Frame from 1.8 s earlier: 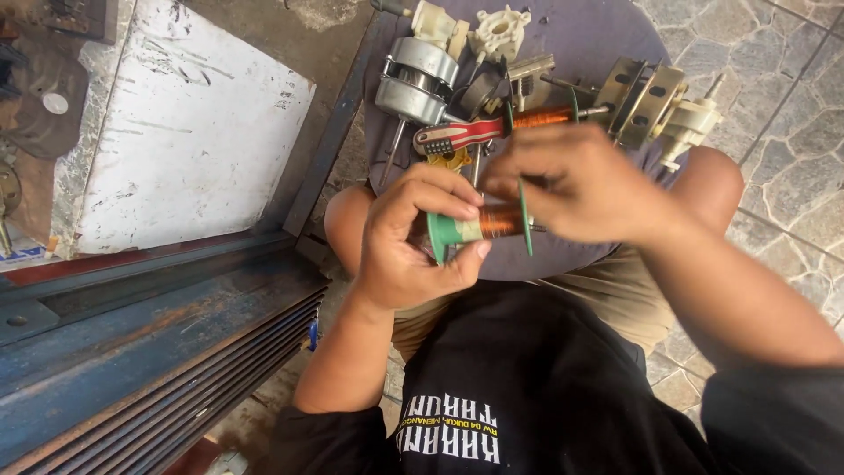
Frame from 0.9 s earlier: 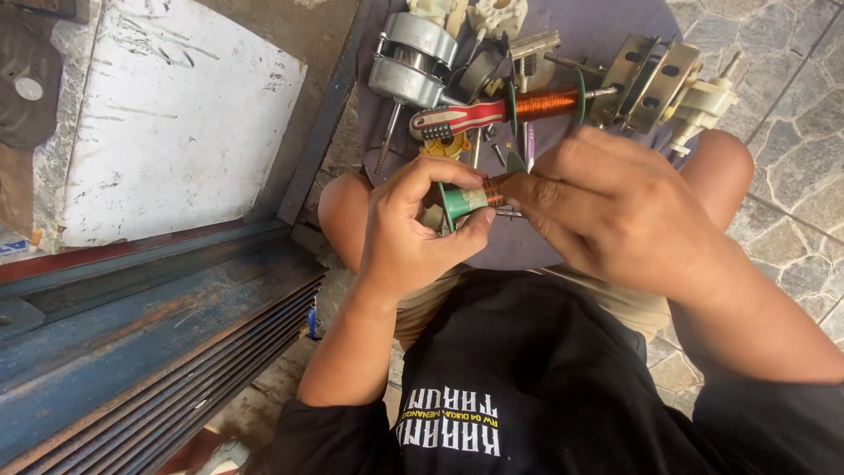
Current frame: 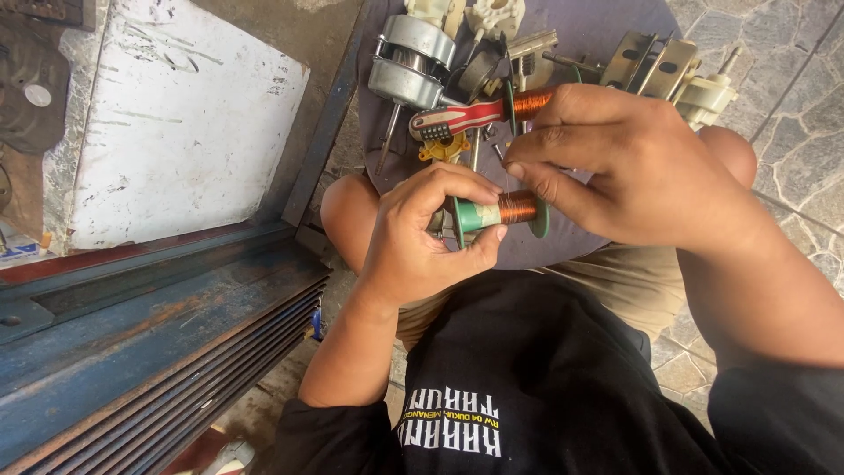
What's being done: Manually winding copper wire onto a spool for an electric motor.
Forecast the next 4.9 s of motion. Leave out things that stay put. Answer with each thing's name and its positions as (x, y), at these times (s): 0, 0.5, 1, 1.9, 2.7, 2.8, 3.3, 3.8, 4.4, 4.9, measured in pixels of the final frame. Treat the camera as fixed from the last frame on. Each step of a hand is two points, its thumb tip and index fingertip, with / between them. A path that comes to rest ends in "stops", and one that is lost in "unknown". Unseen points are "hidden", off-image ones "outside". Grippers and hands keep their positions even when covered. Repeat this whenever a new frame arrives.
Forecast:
green spool wound with copper wire: (498, 212) (478, 211) (479, 189) (501, 217) (462, 176) (464, 175) (502, 213) (486, 214) (488, 203) (462, 188)
left hand: (502, 224)/(490, 203) (485, 229)/(465, 202) (484, 203)/(466, 189) (502, 225)/(492, 216) (465, 183)/(448, 177) (469, 185)/(450, 171) (500, 221)/(490, 218) (492, 225)/(473, 218) (493, 213)/(482, 204) (463, 200)/(451, 192)
right hand: (517, 165)/(507, 158) (494, 186)/(486, 187) (512, 198)/(502, 188) (513, 169)/(507, 170) (498, 221)/(489, 208) (502, 225)/(500, 212) (519, 168)/(506, 154) (501, 181)/(491, 186) (515, 198)/(509, 184) (482, 203)/(483, 207)

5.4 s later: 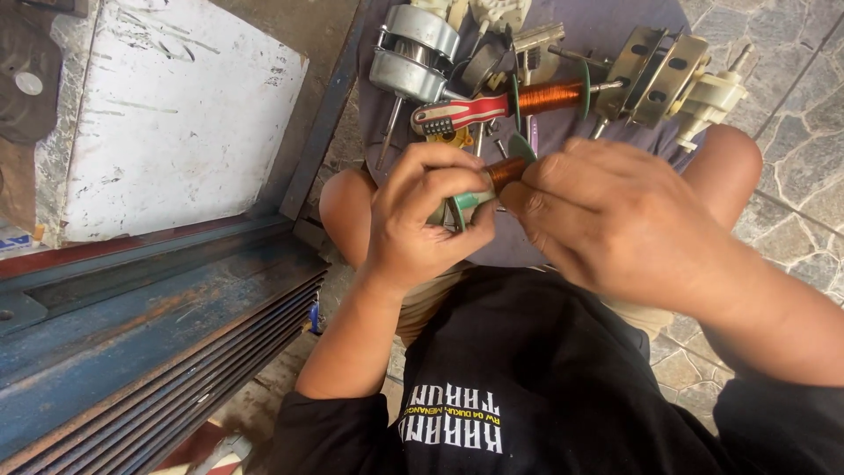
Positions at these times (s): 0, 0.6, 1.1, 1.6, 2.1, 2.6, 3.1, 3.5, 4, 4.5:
green spool wound with copper wire: (487, 183) (504, 208) (513, 220) (460, 165) (506, 210) (452, 137) (464, 162) (456, 158) (481, 184) (476, 208)
left hand: (494, 196)/(481, 183) (509, 213)/(497, 213) (509, 222)/(498, 234) (464, 181)/(438, 168) (505, 223)/(493, 211) (460, 158)/(425, 127) (470, 180)/(454, 123) (453, 170)/(429, 113) (473, 183)/(470, 173) (480, 222)/(469, 193)
right hand: (509, 202)/(515, 197) (518, 169)/(508, 167) (520, 177)/(511, 178) (495, 196)/(492, 196) (530, 165)/(517, 156) (494, 171)/(483, 158) (490, 193)/(486, 181) (500, 197)/(493, 189) (515, 179)/(508, 166) (497, 153)/(489, 155)

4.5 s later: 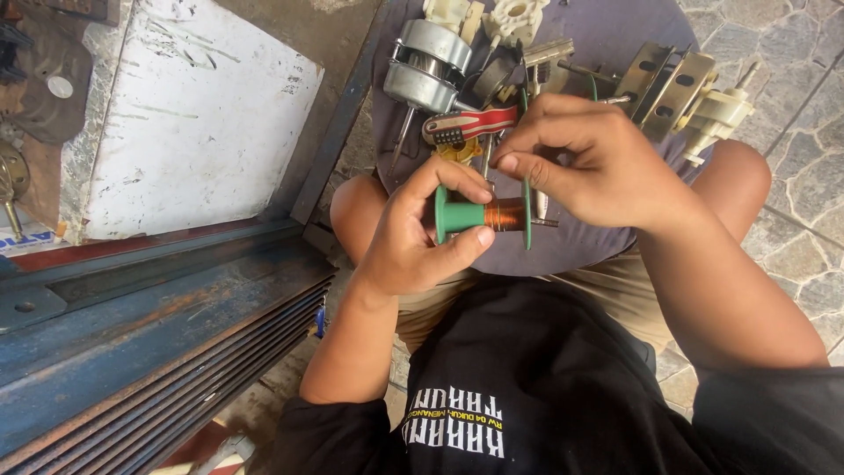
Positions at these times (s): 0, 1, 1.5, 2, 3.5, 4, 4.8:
green spool wound with copper wire: (484, 215) (464, 170) (486, 194) (488, 192) (483, 191) (500, 212) (482, 183)
left hand: (488, 228)/(477, 200) (475, 190)/(458, 155) (494, 208)/(485, 181) (495, 208)/(487, 181) (492, 204)/(482, 175) (505, 227)/(497, 201) (493, 196)/(477, 170)
right hand: (505, 162)/(498, 164) (496, 202)/(490, 202) (519, 191)/(510, 172) (523, 179)/(511, 171) (517, 178)/(509, 166) (515, 163)/(507, 150) (523, 180)/(512, 169)

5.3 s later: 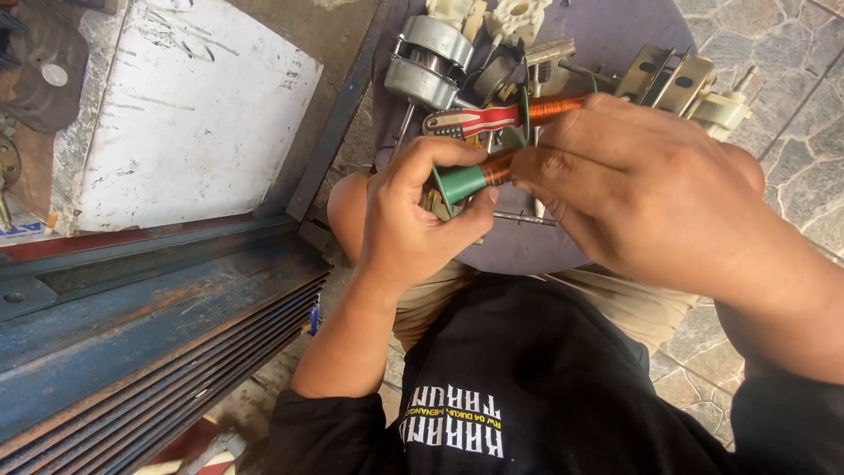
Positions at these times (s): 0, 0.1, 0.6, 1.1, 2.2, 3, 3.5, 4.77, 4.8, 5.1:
green spool wound with copper wire: (481, 175) (480, 172) (503, 201) (487, 213) (473, 166) (490, 211) (463, 163) (497, 203) (497, 205) (451, 173)
left hand: (489, 190)/(478, 160) (489, 188)/(475, 158) (507, 214)/(499, 187) (499, 224)/(487, 196) (485, 184)/(471, 155) (503, 225)/(490, 192) (471, 178)/(454, 149) (504, 217)/(494, 192) (506, 219)/(495, 195) (464, 187)/(444, 161)
right hand: (522, 175)/(514, 160) (522, 182)/(507, 157) (516, 145)/(515, 130) (509, 144)/(501, 150) (509, 183)/(505, 167) (501, 141)/(500, 134) (505, 195)/(497, 183) (515, 141)/(509, 145) (517, 138)/(508, 147) (496, 184)/(481, 186)

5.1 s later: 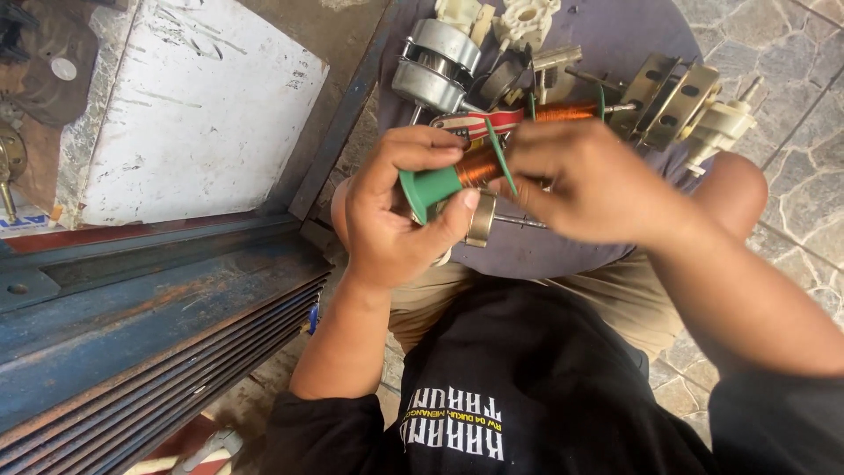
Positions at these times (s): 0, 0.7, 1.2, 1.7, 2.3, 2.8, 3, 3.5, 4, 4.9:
green spool wound with copper wire: (458, 175) (474, 160) (503, 199) (507, 200) (516, 219) (461, 161) (485, 169) (504, 194) (479, 187) (505, 205)
left hand: (471, 190)/(451, 163) (475, 178)/(464, 148) (508, 216)/(497, 185) (515, 212)/(502, 188) (522, 238)/(511, 207) (471, 177)/(453, 148) (490, 183)/(476, 153) (510, 207)/(500, 182) (485, 209)/(470, 177) (509, 219)/(499, 193)
right hand: (501, 188)/(486, 189) (501, 197)/(544, 224) (529, 166)/(519, 165) (515, 167)/(517, 152) (520, 146)/(516, 134) (500, 208)/(490, 203) (515, 207)/(517, 204) (529, 164)/(520, 149) (516, 175)/(487, 178) (518, 155)/(512, 144)

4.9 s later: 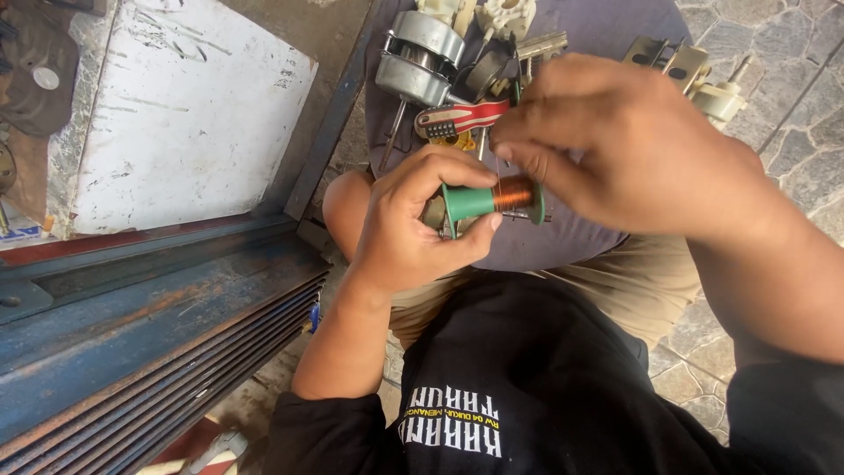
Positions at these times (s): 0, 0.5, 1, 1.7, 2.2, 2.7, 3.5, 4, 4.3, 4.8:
green spool wound with copper wire: (492, 199) (449, 151) (493, 194) (438, 147) (456, 164) (477, 204) (466, 164) (480, 186) (478, 204) (440, 159)
left hand: (497, 213)/(485, 187) (460, 162)/(440, 139) (498, 208)/(486, 182) (447, 161)/(418, 129) (472, 180)/(450, 151) (494, 220)/(476, 190) (484, 181)/(464, 155) (491, 198)/(474, 175) (491, 222)/(476, 193) (452, 171)/(431, 149)
right hand: (503, 148)/(496, 137) (488, 203)/(484, 192) (501, 149)/(496, 137) (490, 193)/(481, 181) (502, 187)/(492, 178) (495, 134)/(495, 126) (511, 156)/(504, 151) (500, 132)/(503, 126) (492, 128)/(491, 121) (496, 200)/(489, 195)

